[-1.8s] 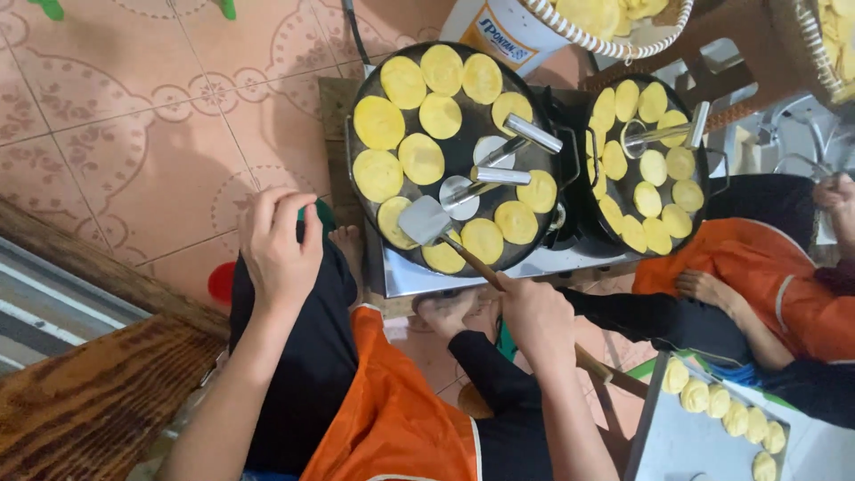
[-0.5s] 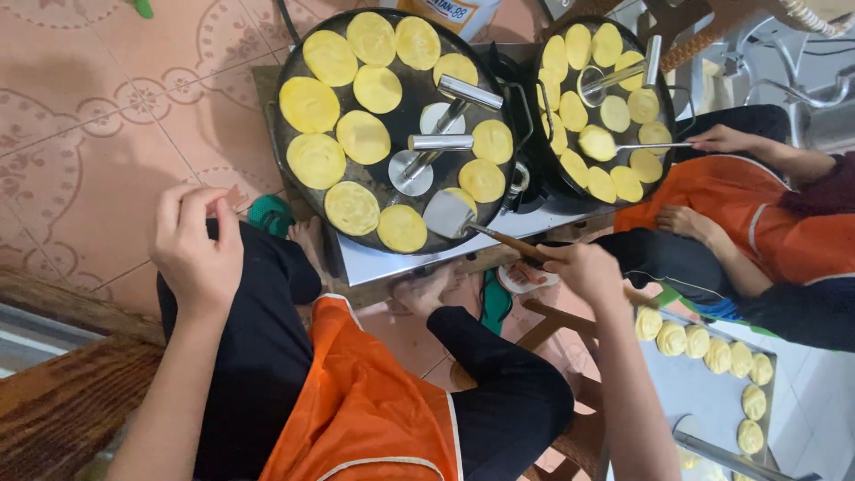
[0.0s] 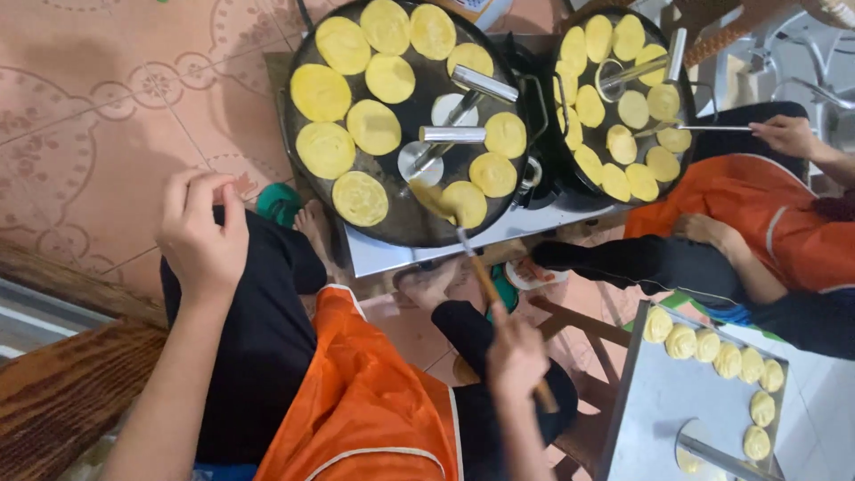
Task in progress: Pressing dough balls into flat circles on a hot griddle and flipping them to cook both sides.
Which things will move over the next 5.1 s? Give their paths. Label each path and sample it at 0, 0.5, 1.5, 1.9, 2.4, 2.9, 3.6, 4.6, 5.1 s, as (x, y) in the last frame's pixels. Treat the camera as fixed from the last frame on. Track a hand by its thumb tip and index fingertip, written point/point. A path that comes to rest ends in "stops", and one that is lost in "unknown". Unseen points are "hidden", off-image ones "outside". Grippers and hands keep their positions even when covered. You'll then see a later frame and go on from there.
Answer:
metal spatula with wooden handle: (481, 274) (493, 267) (566, 225) (518, 269) (524, 277) (520, 240) (501, 225) (532, 243) (511, 178)
round yellow flatbread: (429, 198) (405, 217) stops
round yellow flatbread: (465, 204) (465, 204) (465, 204) (479, 189) (448, 212) stops
round yellow flatbread: (493, 174) (493, 174) (493, 174) (493, 174) (493, 174) (493, 174) (487, 153) (482, 190) (482, 190)
round yellow flatbread: (505, 135) (505, 135) (505, 135) (505, 135) (505, 135) (505, 135) (505, 135) (505, 135) (509, 107)
left hand: (217, 184)/(229, 184) (231, 180)/(237, 188) (234, 183)/(244, 185) (238, 187)/(248, 189) (246, 188)/(253, 194) (251, 177)/(255, 182) (250, 180)/(253, 190) (259, 182)/(267, 181) (273, 177)/(280, 182)
right hand: (512, 318)/(502, 307) (520, 316)/(514, 294) (603, 234)/(601, 242) (540, 306)/(543, 306) (562, 315)/(552, 297) (535, 254)/(535, 266) (508, 258)/(503, 245) (550, 288)/(544, 299) (513, 199)/(507, 210)

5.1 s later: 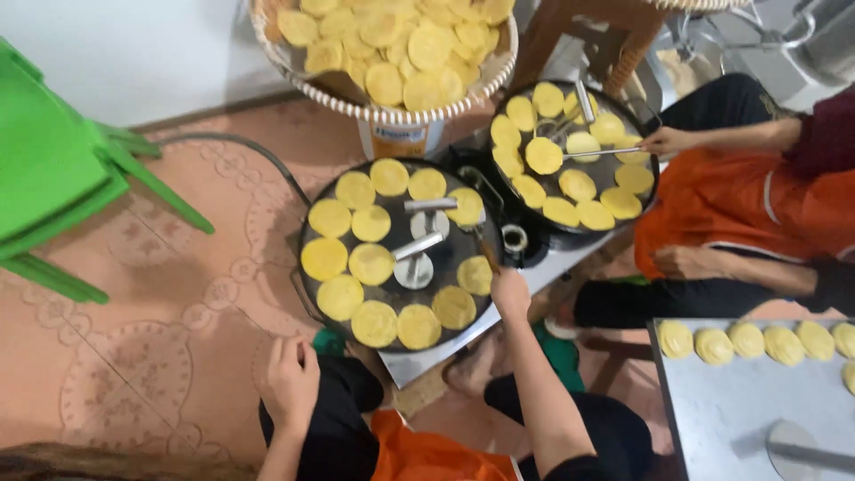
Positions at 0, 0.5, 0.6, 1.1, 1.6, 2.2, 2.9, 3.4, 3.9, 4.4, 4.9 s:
metal spatula with wooden handle: (490, 259) (517, 272) (508, 277) (508, 287) (481, 218) (491, 223) (469, 198) (474, 188) (441, 182) (456, 171) (450, 202)
round yellow flatbread: (465, 207) (475, 230) stops
round yellow flatbread: (427, 186) (427, 186) (427, 186) (427, 186) (427, 186) (453, 196) (461, 198) stops
round yellow flatbread: (389, 176) (389, 176) (389, 176) (389, 176) (389, 176) (389, 176) (399, 162) (425, 178) stops
round yellow flatbread: (355, 190) (355, 190) (355, 190) (355, 190) (355, 190) (355, 190) (355, 190) (355, 190) (360, 174) (384, 169) (389, 174)
left hand: (301, 344)/(308, 345) (298, 341)/(304, 339) (297, 341)/(303, 341) (305, 340)/(311, 338) (298, 314)/(303, 311) (276, 310)/(281, 307) (284, 302)/(289, 298) (285, 304)/(289, 301) (287, 293)/(290, 288) stops
right hand: (498, 276)/(500, 285) (527, 318)/(529, 289) (522, 307)/(523, 283) (525, 320)/(527, 295) (496, 229)/(491, 226) (512, 251)/(501, 227) (492, 217)/(482, 204) (502, 202)/(498, 196) (460, 185)/(452, 182) (482, 176)/(473, 173) (466, 194)/(459, 198)

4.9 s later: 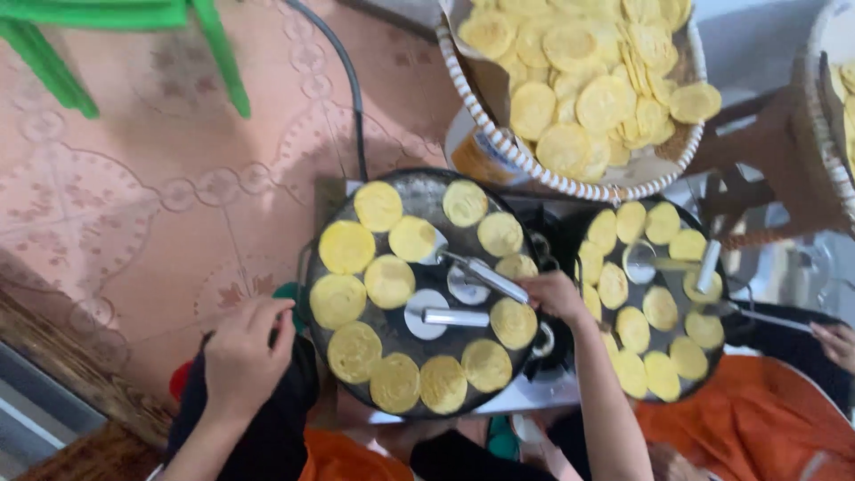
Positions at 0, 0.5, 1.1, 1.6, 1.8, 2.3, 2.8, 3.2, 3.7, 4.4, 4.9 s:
metal spatula with wooden handle: (505, 278) (504, 251) (485, 376) (441, 336) (425, 325) (410, 285) (424, 355) (414, 322) (406, 315) (414, 378) (402, 390)
round yellow flatbread: (413, 238) (419, 192) stops
round yellow flatbread: (389, 282) (389, 282) (389, 282) (423, 252) (430, 248) stops
round yellow flatbread: (346, 247) (346, 247) (346, 247) (346, 247) (346, 247) (346, 247) (346, 247) (358, 224) (349, 239) stops
round yellow flatbread: (337, 301) (337, 301) (337, 301) (337, 301) (337, 301) (337, 301) (337, 301) (337, 301) (337, 301) (355, 283) (330, 291)
left hand: (279, 310)/(287, 303) (281, 310)/(288, 305) (272, 303)/(276, 306) (239, 311)/(242, 313) (231, 312)/(234, 313) (220, 307)/(227, 309) (225, 310)/(231, 308) (219, 308)/(221, 310) (210, 313)/(214, 316) (183, 321)/(190, 320) (169, 319)/(178, 322)
right hand: (528, 284)/(516, 280) (538, 276)/(526, 263) (523, 436)/(519, 417) (440, 387)/(443, 353) (434, 351)/(432, 332) (420, 338)/(416, 308) (431, 385)/(433, 361) (423, 367)/(424, 344) (422, 364)/(423, 341) (429, 433)/(431, 410) (422, 438)/(425, 411)

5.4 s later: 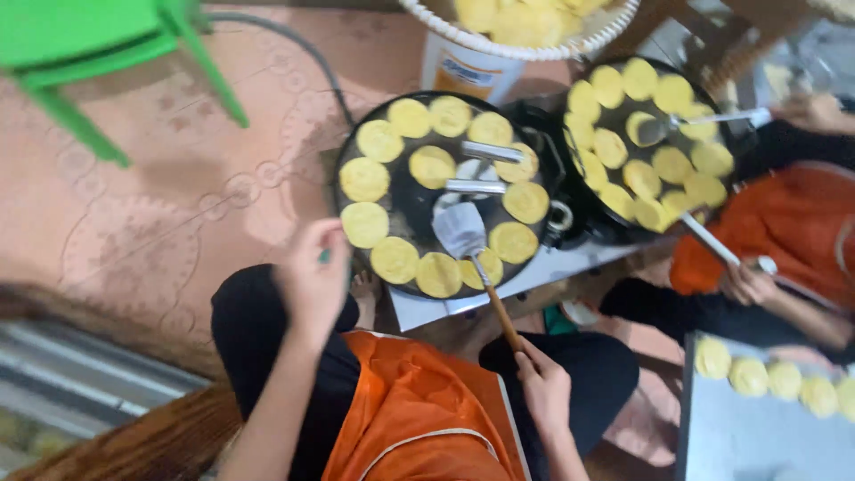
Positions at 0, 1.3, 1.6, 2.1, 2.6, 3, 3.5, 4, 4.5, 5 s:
metal spatula with wooden handle: (497, 305) (455, 234) (452, 241) (490, 316) (499, 279) (479, 270) (473, 271) (491, 280) (461, 273) (450, 253)
steel T-handle dough press: (484, 166) (484, 166) (484, 166) (482, 157) (399, 186) (409, 206) (412, 207) (407, 155) (371, 115) (371, 122)
round yellow flatbread: (432, 167) (404, 164) stops
left hand: (335, 231)/(338, 225) (341, 114)/(340, 109) (396, 120)/(398, 121) (487, 150)/(488, 146) (414, 179)/(397, 170) (414, 202)/(419, 185) (418, 201)/(422, 186) (405, 143)/(389, 138) (355, 102)/(334, 100) (358, 104)/(335, 114)
right hand: (519, 353)/(518, 336) (466, 278)/(463, 254) (467, 283)/(466, 259) (514, 379)/(516, 355) (521, 324)/(517, 304) (495, 316)/(496, 297) (492, 313)/(493, 295) (517, 313)/(510, 297) (488, 319)/(482, 298) (475, 290)/(477, 273)

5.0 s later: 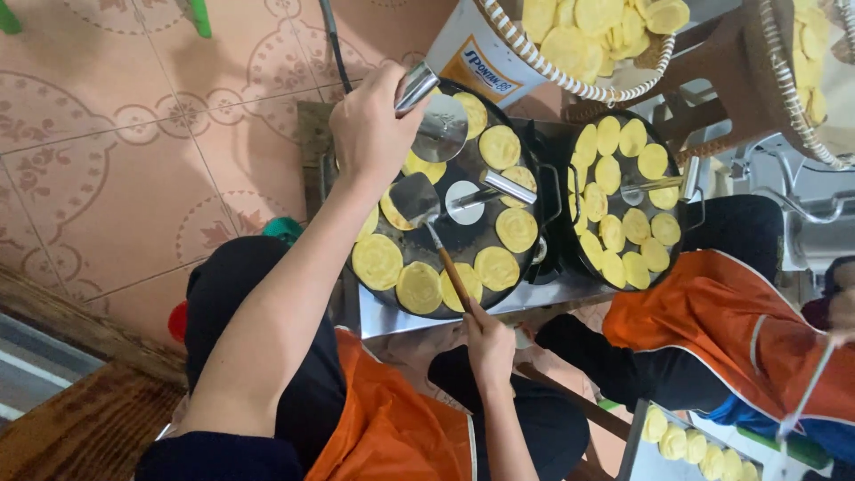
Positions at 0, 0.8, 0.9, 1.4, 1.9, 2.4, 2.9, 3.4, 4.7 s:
metal spatula with wooden handle: (452, 273) (479, 247) (473, 240) (522, 330) (622, 438) outside outside outside outside
steel T-handle dough press: (429, 114) (430, 113) (435, 110) (474, 202) (467, 222) (465, 215) stops
rectangular metal tray: (688, 454) (688, 454) (688, 454) (688, 454) (688, 454) (688, 454) (688, 454) outside outside
left hand: (429, 92)/(401, 95) (431, 89)/(405, 90) (432, 87)/(411, 88) (475, 196)/(476, 192) (473, 214)/(496, 198) (474, 344)/(484, 324) outside outside (654, 461)/(646, 435)
right hand: (472, 319)/(475, 300) (497, 283)/(490, 273) (496, 275)/(487, 266) (526, 389)/(528, 370) outside/(571, 455) outside outside outside outside

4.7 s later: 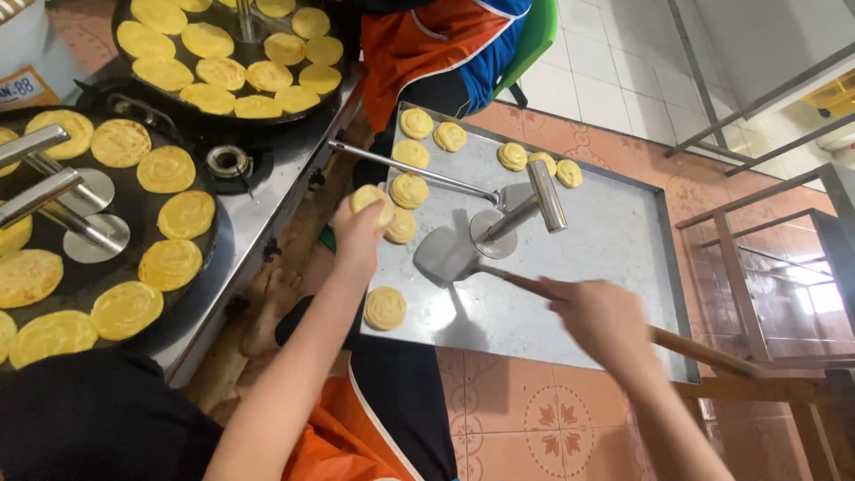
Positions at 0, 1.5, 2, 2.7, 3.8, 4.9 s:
metal spatula with wooden handle: (548, 290) (560, 234) (492, 329) (306, 265) hidden hidden
steel T-handle dough press: (70, 220) (70, 220) (70, 220) (70, 220) (70, 220) (19, 229)
stack of yellow dough rounds: (371, 207) (393, 190) (375, 307) (33, 414) outside outside
left hand: (382, 204)/(370, 194) (399, 192)/(398, 173) (353, 312)/(373, 283) (38, 402)/(21, 390) outside (2, 349)/outside
right hand: (559, 304)/(546, 287) (582, 289)/(545, 249) (508, 348)/(514, 326) (180, 200)/(166, 214) (96, 231)/(102, 226) outside

